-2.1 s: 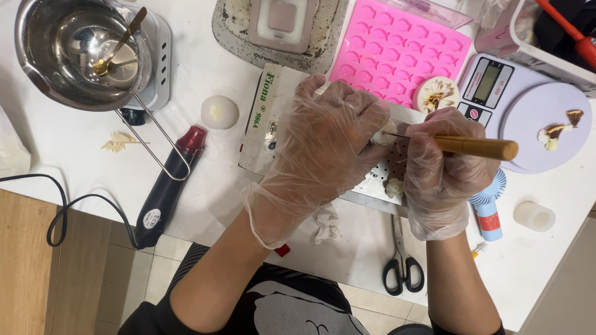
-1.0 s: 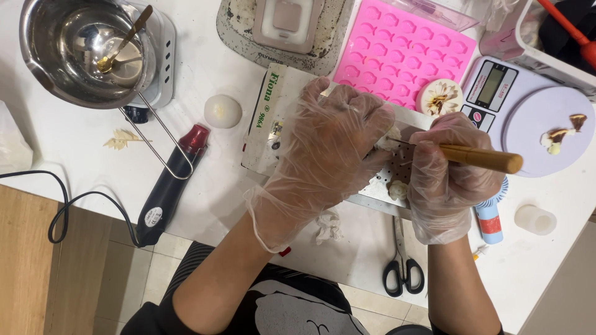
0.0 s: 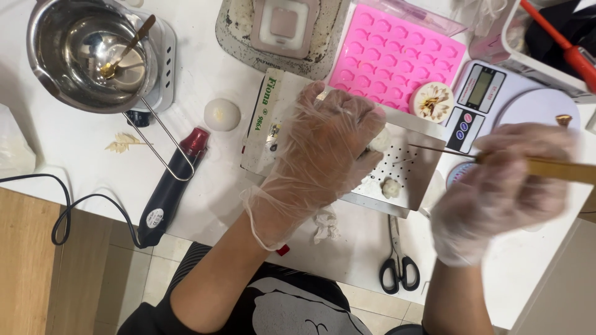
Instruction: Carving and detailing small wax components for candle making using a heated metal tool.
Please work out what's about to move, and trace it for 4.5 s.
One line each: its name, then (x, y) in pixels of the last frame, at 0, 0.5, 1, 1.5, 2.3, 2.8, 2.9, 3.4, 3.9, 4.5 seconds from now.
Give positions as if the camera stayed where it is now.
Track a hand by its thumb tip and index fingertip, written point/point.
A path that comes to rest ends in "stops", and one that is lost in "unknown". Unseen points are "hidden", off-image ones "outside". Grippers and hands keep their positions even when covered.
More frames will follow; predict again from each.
wooden-handled awl: (521, 165) (509, 224) (426, 177) (496, 266) (443, 227) (424, 166) (418, 162) (411, 160) (410, 168) (509, 236)
larger white wax flower: (380, 140) (380, 140) (380, 140) (380, 140) (380, 140) (380, 140) (380, 140) (380, 140) (378, 148) (422, 226)
short white wick: (402, 161) (402, 161) (415, 180) (432, 205) (407, 216) hidden hidden hidden hidden hidden
left hand: (377, 150)/(374, 111) (351, 148)/(358, 107) (337, 172)/(337, 161) (425, 226)/(436, 191) (405, 220)/(398, 221) (373, 162)/(370, 120) (370, 161)/(371, 130) (368, 161)/(378, 129) (369, 161)/(373, 135) (416, 204)/(403, 178)
right hand: (513, 145)/(500, 158) (465, 192)/(482, 181) (401, 175)/(414, 144) (428, 224)/(492, 235) (406, 221)/(411, 210) (396, 153)/(398, 151) (389, 151)/(395, 153) (389, 143)/(393, 152) (383, 153)/(390, 143) (482, 220)/(474, 189)

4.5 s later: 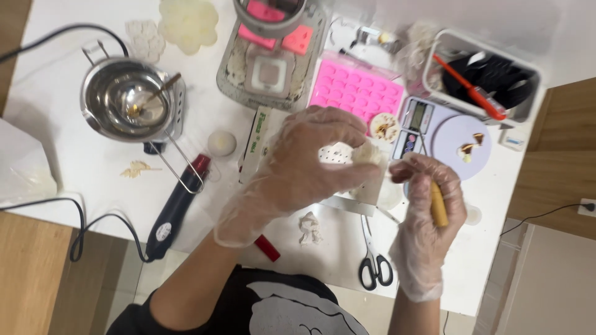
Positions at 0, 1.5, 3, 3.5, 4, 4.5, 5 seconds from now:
wooden-handled awl: (434, 188) hidden hidden outside outside outside outside
larger white wax flower: (369, 158) hidden outside (364, 175) (385, 152) (395, 156) (395, 156)
left hand: (374, 175)/(364, 159) outside outside (359, 189)/(373, 152) (368, 155)/(385, 146) (383, 167)/(411, 136) (211, 163)/(219, 148)
right hand: (416, 180)/(410, 163) outside outside (560, 302)/outside (528, 306)/(571, 300) (533, 283)/(571, 273) (430, 262)/(440, 243)

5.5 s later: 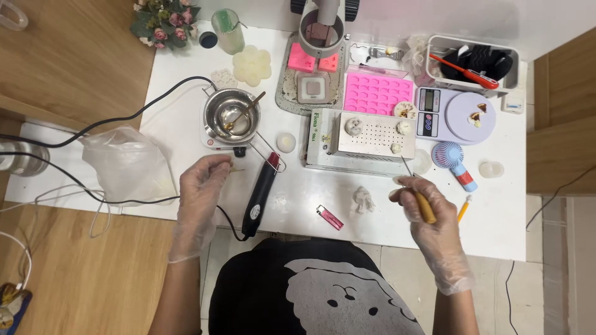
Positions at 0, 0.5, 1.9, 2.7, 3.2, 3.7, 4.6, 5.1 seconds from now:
wooden-handled awl: (420, 197) (447, 217) (440, 200) (429, 203) stops
left hand: (228, 168)/(233, 160) (265, 165)/(267, 153) (356, 73)/(350, 80) (360, 78)/(357, 77) (414, 80)/(411, 68) (239, 161)/(232, 150) (159, 236)/(165, 225) (185, 223)/(183, 209)
right hand: (399, 197)/(397, 179) (432, 213)/(429, 188) (430, 208)/(437, 223) (447, 210)/(445, 219) (460, 200)/(450, 199) (467, 254)/(455, 242) (394, 256)/(396, 253) (365, 256)/(374, 254)

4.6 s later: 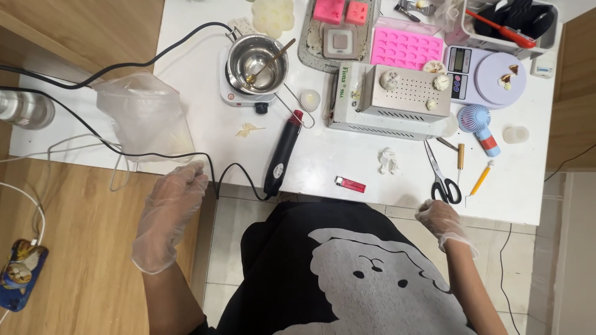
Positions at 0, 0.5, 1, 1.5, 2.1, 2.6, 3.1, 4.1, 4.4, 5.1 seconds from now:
small white wax flower: (431, 104) (431, 104) (431, 104) (431, 104) (431, 104) (431, 104) (431, 104) (417, 107) (419, 110) (501, 91)
left hand: (200, 180)/(203, 172) (229, 167)/(221, 155) (350, 104)/(346, 105) (330, 97)/(328, 97) (393, 148)/(398, 142) (404, 137)/(401, 134) (410, 126)/(409, 126) (408, 130)/(408, 132) (409, 116)/(409, 114) (489, 96)/(491, 96)
right hand: (416, 216)/(417, 213) (388, 215)/(394, 214) (398, 208)/(403, 207) (406, 205)/(409, 205) (424, 150)/(413, 147) (408, 138)/(405, 140) (418, 132)/(417, 131) (411, 122)/(418, 103) (410, 120)/(417, 108) (482, 104)/(492, 85)

